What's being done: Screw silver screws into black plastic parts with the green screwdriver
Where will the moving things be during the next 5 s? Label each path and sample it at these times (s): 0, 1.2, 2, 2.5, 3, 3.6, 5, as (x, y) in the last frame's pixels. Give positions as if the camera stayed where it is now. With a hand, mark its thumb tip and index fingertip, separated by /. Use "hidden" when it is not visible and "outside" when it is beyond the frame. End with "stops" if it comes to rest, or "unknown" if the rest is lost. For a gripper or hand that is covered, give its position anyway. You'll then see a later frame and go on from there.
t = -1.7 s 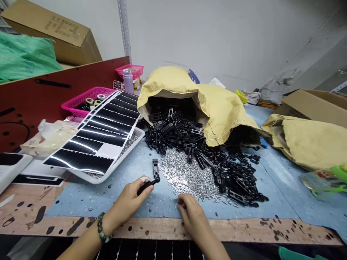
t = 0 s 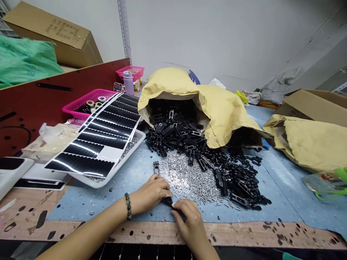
black plastic ball-end arm: (171, 205) (172, 204) (158, 206) stops
black plastic ball-end arm: (157, 169) (157, 169) (154, 172) (172, 164) (173, 172) (160, 176) hidden
left hand: (168, 194)/(173, 199) (166, 193)/(172, 198) (159, 173)/(162, 172) (180, 162)/(178, 159) (178, 176)/(179, 174) (165, 176)/(165, 179) unknown
right hand: (176, 209)/(174, 209) (178, 208)/(174, 208) (199, 166)/(195, 160) (212, 153)/(208, 149) (184, 177)/(181, 175) (177, 202)/(176, 195) (186, 163)/(188, 157)

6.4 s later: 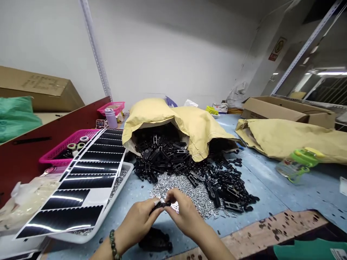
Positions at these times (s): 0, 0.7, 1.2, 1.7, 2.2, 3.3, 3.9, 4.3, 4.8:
black plastic ball-end arm: (158, 207) (156, 217) (156, 214) (155, 220) hidden (145, 218) stops
black plastic ball-end arm: hidden hidden hidden hidden (170, 189) (160, 194) (145, 198) (152, 210) (152, 218)
left hand: (162, 208)/(162, 212) (161, 216)/(168, 215) (160, 212)/(164, 216) (153, 220)/(160, 220) (172, 195)/(175, 190) (167, 201)/(167, 203) (152, 202)/(154, 203) (159, 213)/(162, 218) (148, 202)/(152, 198)
right hand: (168, 208)/(166, 200) (173, 221)/(166, 219) (172, 219)/(168, 222) (192, 189)/(191, 184) (195, 179)/(191, 174) (169, 195)/(169, 194) (166, 216)/(167, 213) (170, 220)/(163, 221) (190, 185)/(188, 182)

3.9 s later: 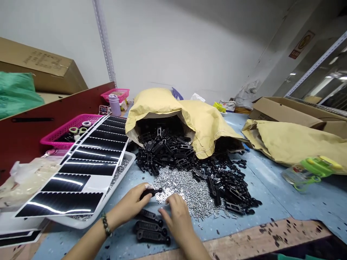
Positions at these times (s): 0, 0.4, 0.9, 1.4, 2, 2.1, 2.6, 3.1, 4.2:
black plastic ball-end arm: (149, 192) (155, 205) (155, 213) stops
black plastic ball-end arm: hidden hidden hidden (199, 174) (182, 178) (169, 182) (179, 185) (163, 182) (144, 193)
left hand: (153, 194)/(155, 195) (160, 205)/(162, 210) (150, 194)/(154, 190) (143, 193)/(147, 187) (168, 181)/(167, 172) (170, 182)/(170, 175) (174, 189)/(175, 180) (169, 181)/(168, 183) (150, 191)/(144, 199)
right hand: (166, 208)/(167, 205) (170, 213)/(163, 213) (193, 181)/(191, 177) (201, 175)/(199, 170) (182, 181)/(183, 177) (176, 187)/(175, 183) (182, 189)/(183, 188) (194, 172)/(193, 171) (166, 200)/(163, 201)

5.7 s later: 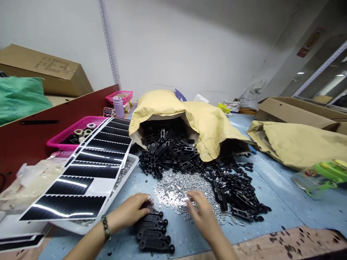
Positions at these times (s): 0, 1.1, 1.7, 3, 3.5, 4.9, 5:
left hand: (150, 206)/(154, 204) (202, 191)/(200, 187) (193, 182)/(192, 183) (145, 214)/(148, 217) (155, 220)/(158, 225) (158, 187)/(162, 179) (162, 183)/(166, 178)
right hand: (190, 200)/(186, 195) (217, 196)/(210, 193) (203, 191)/(200, 189) (157, 212)/(152, 217) (204, 191)/(201, 189) (160, 224)/(152, 225) (160, 224)/(152, 226)

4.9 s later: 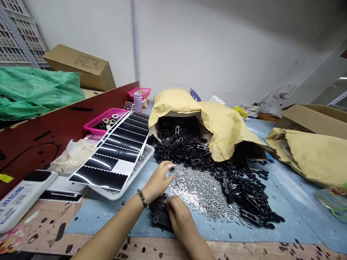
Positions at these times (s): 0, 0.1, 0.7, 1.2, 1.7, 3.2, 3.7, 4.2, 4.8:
green electric screwdriver: outside outside outside outside hidden hidden outside (226, 194) (209, 187)
left hand: (172, 175)/(176, 169) (176, 172)/(180, 168) (199, 180)/(199, 176) (204, 182)/(205, 178) (171, 176)/(173, 174) (170, 225)/(176, 228) (167, 229)/(167, 195) (165, 228)/(165, 190) (165, 225)/(165, 192)

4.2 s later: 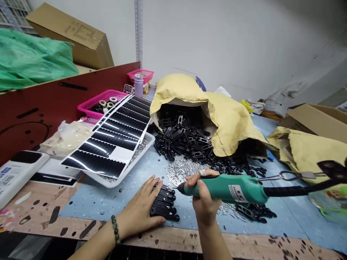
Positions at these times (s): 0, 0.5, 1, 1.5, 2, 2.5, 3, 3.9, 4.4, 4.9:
green electric screwdriver: (225, 188) (207, 180) (233, 191) (237, 200) (218, 189) hidden hidden (224, 202) (239, 214) (206, 201)
right hand: (199, 180)/(203, 175) (175, 175)/(179, 172) (188, 179)/(189, 175) (189, 185)/(187, 181) (180, 185)/(181, 180) unknown

